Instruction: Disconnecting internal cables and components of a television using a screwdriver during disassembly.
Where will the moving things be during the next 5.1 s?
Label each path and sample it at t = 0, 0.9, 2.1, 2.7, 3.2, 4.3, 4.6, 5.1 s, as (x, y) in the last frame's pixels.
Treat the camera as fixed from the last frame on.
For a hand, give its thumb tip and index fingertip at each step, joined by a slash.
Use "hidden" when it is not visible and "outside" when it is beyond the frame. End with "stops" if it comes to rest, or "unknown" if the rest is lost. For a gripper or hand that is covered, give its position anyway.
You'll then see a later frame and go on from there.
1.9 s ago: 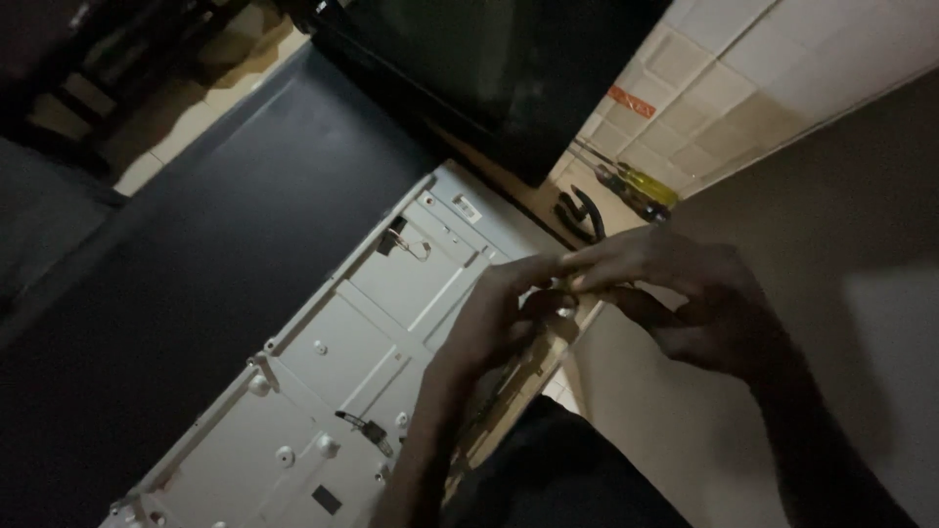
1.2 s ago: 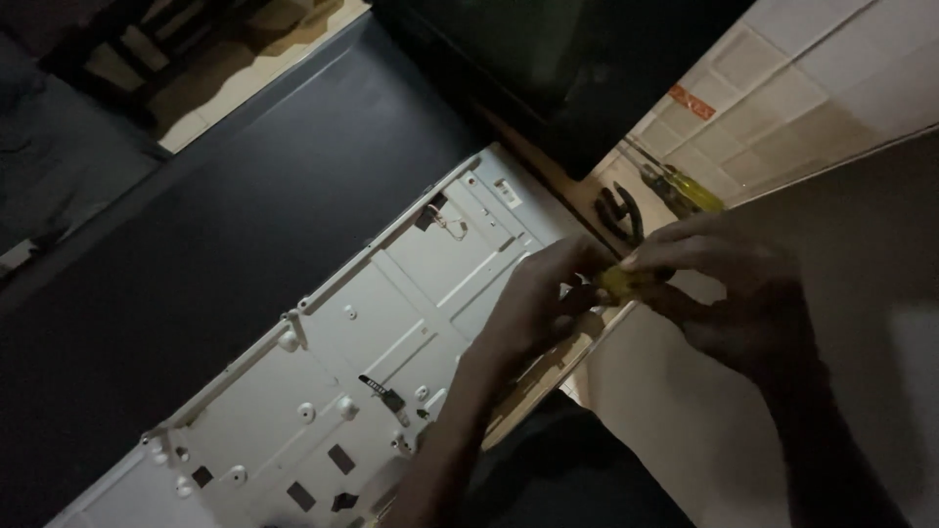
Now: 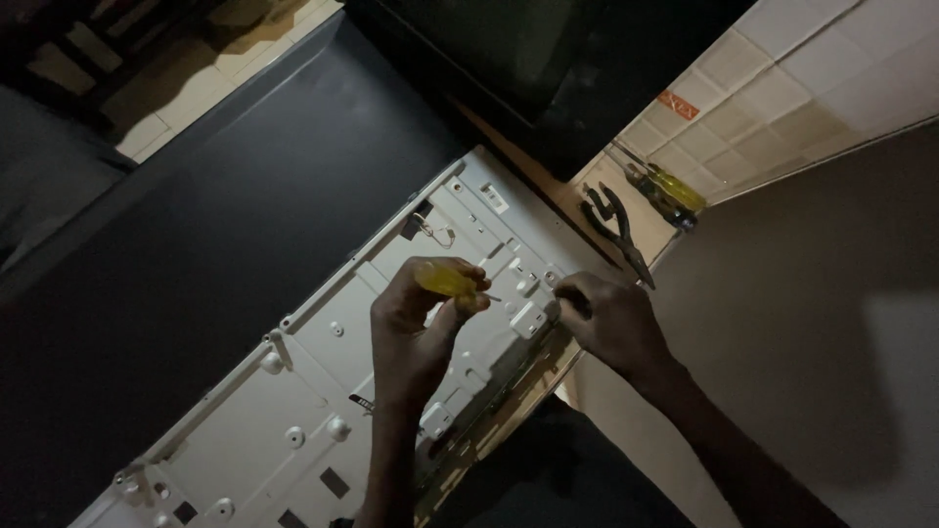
yellow-handled screwdriver: (456, 287) (459, 295) (457, 302) (529, 285) (666, 252) (626, 264) (642, 263) (629, 277)
left hand: (488, 294)/(470, 277) (485, 302)/(470, 283) (483, 308)/(468, 291) (549, 306)/(543, 300) (646, 281)/(666, 249) (553, 292)/(597, 263) (624, 257)/(628, 275) (644, 299)/(616, 267)
right hand: (554, 302)/(555, 288) (560, 305)/(558, 293) (614, 212)/(619, 202) (654, 251)/(647, 237) (665, 267)/(659, 236) (666, 256)/(643, 228) (671, 267)/(637, 237) (646, 275)/(633, 247)

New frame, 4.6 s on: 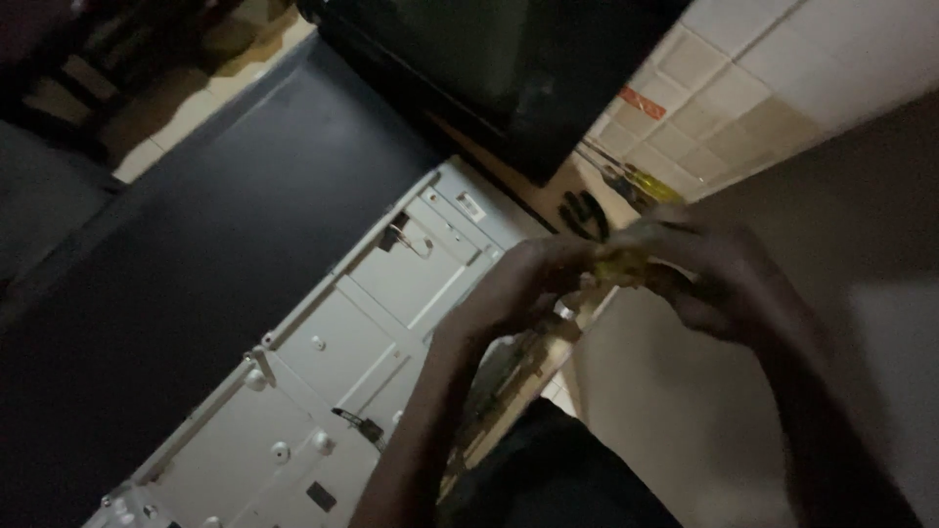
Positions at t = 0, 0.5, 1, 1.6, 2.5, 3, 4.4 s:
yellow-handled screwdriver: (612, 268) (596, 284) (606, 286) (604, 278) (593, 271) (596, 282) (433, 268)
left hand: (592, 263)/(599, 281) (613, 305)/(584, 274) (597, 299)/(599, 271) (574, 292)/(609, 267) (566, 288)/(594, 250) (591, 297)/(581, 276) (444, 274)/(438, 251)
right hand: (641, 271)/(605, 242) (610, 282)/(597, 254) (631, 275)/(602, 259) (629, 301)/(592, 263) (626, 284)/(596, 265) (617, 300)/(604, 266) (549, 297)/(556, 289)

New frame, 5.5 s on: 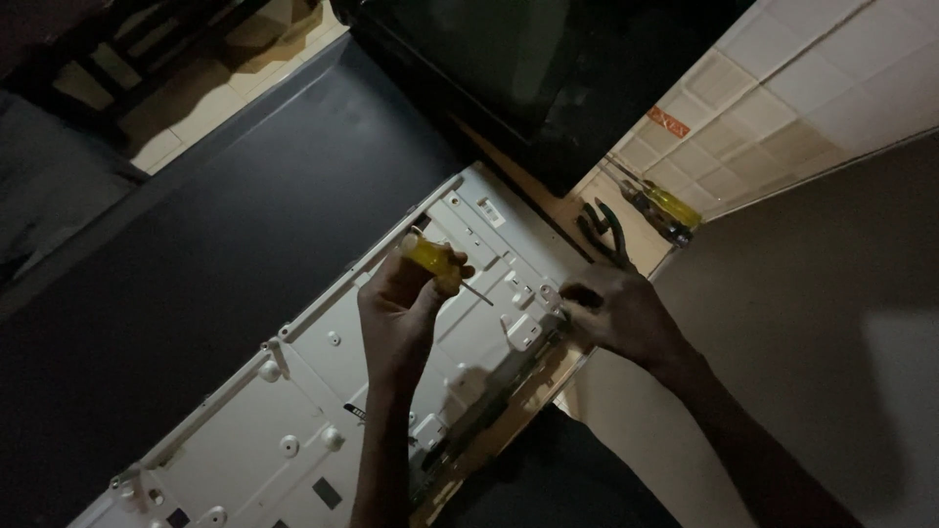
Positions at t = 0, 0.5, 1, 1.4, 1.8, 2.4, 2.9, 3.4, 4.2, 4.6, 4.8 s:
yellow-handled screwdriver: (445, 268) (422, 272) (417, 279) (420, 281) stops
small metal bracket: (552, 299) (552, 299) (552, 299) (560, 306) (559, 309) (595, 297) (593, 300) (566, 306) (557, 305) stops
left hand: (460, 274)/(451, 249) (432, 266)/(422, 254) (418, 269)/(412, 268) (418, 268)/(414, 267) (418, 270)/(413, 269) (423, 271)/(407, 267) (422, 271)/(401, 273) stops
right hand: (558, 307)/(563, 300) (596, 257)/(607, 235) (570, 333)/(574, 301) (559, 330)/(572, 311) (571, 330)/(580, 323) (602, 312)/(594, 303) (607, 316)/(598, 298) (566, 328)/(570, 313) (558, 333)/(558, 319) stops

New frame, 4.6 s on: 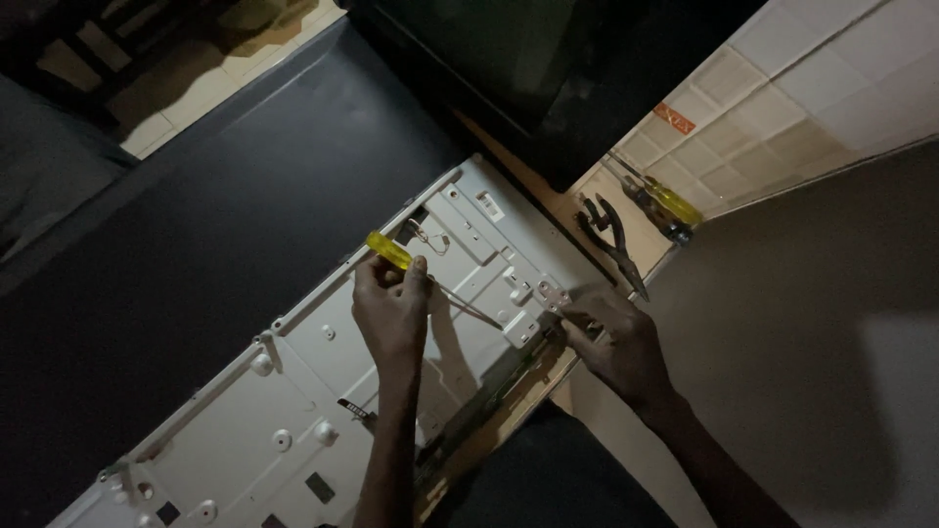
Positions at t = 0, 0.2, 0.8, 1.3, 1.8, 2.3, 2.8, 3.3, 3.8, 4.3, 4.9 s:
yellow-handled screwdriver: (424, 273) (424, 274) (425, 275) (410, 300) (476, 332) (422, 447) outside outside outside outside outside
small metal bracket: (555, 299) (554, 301) (555, 301) hidden hidden hidden (492, 389) stops
left hand: (423, 258)/(395, 260) (424, 258)/(394, 260) (422, 259)/(394, 259) (421, 298)/(388, 273) (197, 513)/(198, 485) outside outside outside outside outside outside
right hand: (558, 322)/(560, 311) (557, 324)/(561, 309) (559, 326)/(561, 309) (462, 327)/(443, 282) (475, 340)/(460, 335) (400, 485)/(402, 445) outside outside outside outside outside

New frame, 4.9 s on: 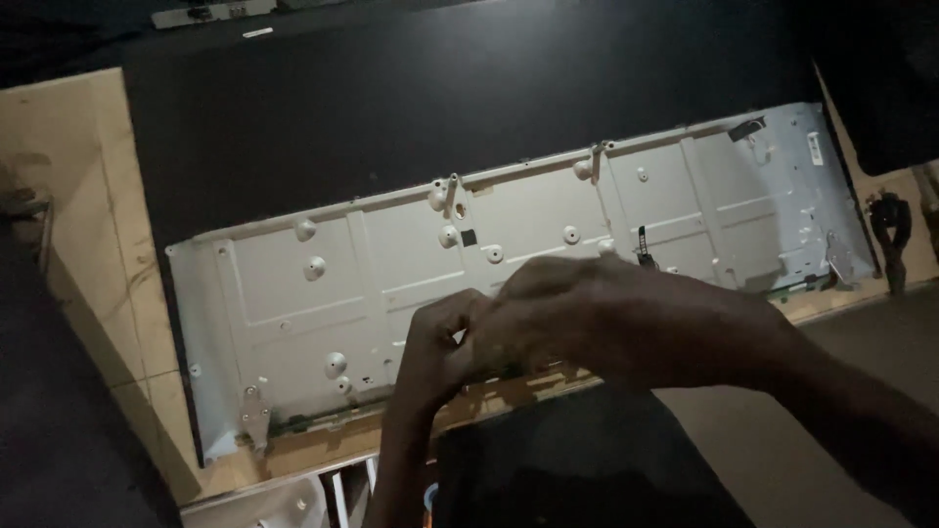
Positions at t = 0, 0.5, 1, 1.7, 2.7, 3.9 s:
yellow-handled screwdriver: (499, 346) (506, 316) (490, 315) (500, 318) (543, 306) (552, 336)
left hand: (498, 325)/(484, 339) (490, 328)/(470, 327) (505, 319)/(479, 318) (496, 334)/(511, 288) (507, 343)/(544, 302) (530, 345)/(551, 326)
right hand: (555, 357)/(472, 349) (512, 350)/(491, 297) (525, 363)/(475, 310) (518, 339)/(489, 314) (537, 328)/(543, 282) (568, 376)/(562, 335)

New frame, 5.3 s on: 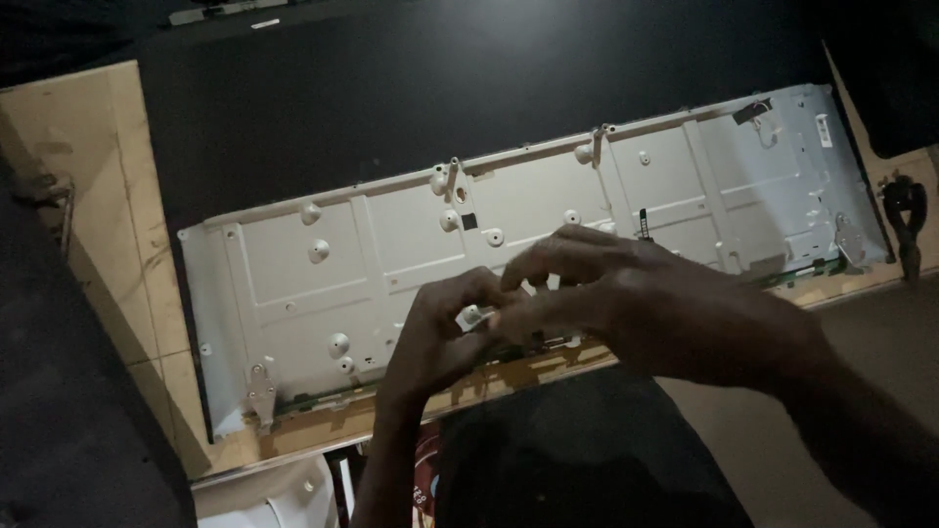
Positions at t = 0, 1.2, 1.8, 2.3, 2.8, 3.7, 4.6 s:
yellow-handled screwdriver: hidden (528, 309) (521, 312) hidden hidden (538, 293) (571, 276)
left hand: (521, 320)/(517, 313) (538, 319)/(516, 297) (531, 322)/(545, 288) (499, 321)/(534, 295) (526, 316)/(538, 290) (479, 303)/(493, 280) (497, 333)/(499, 284)
right hand: (568, 326)/(493, 334) (536, 335)/(523, 297) (540, 328)/(524, 314) (542, 335)/(511, 326) (543, 337)/(508, 317) (549, 306)/(532, 275) (574, 271)/(580, 250)

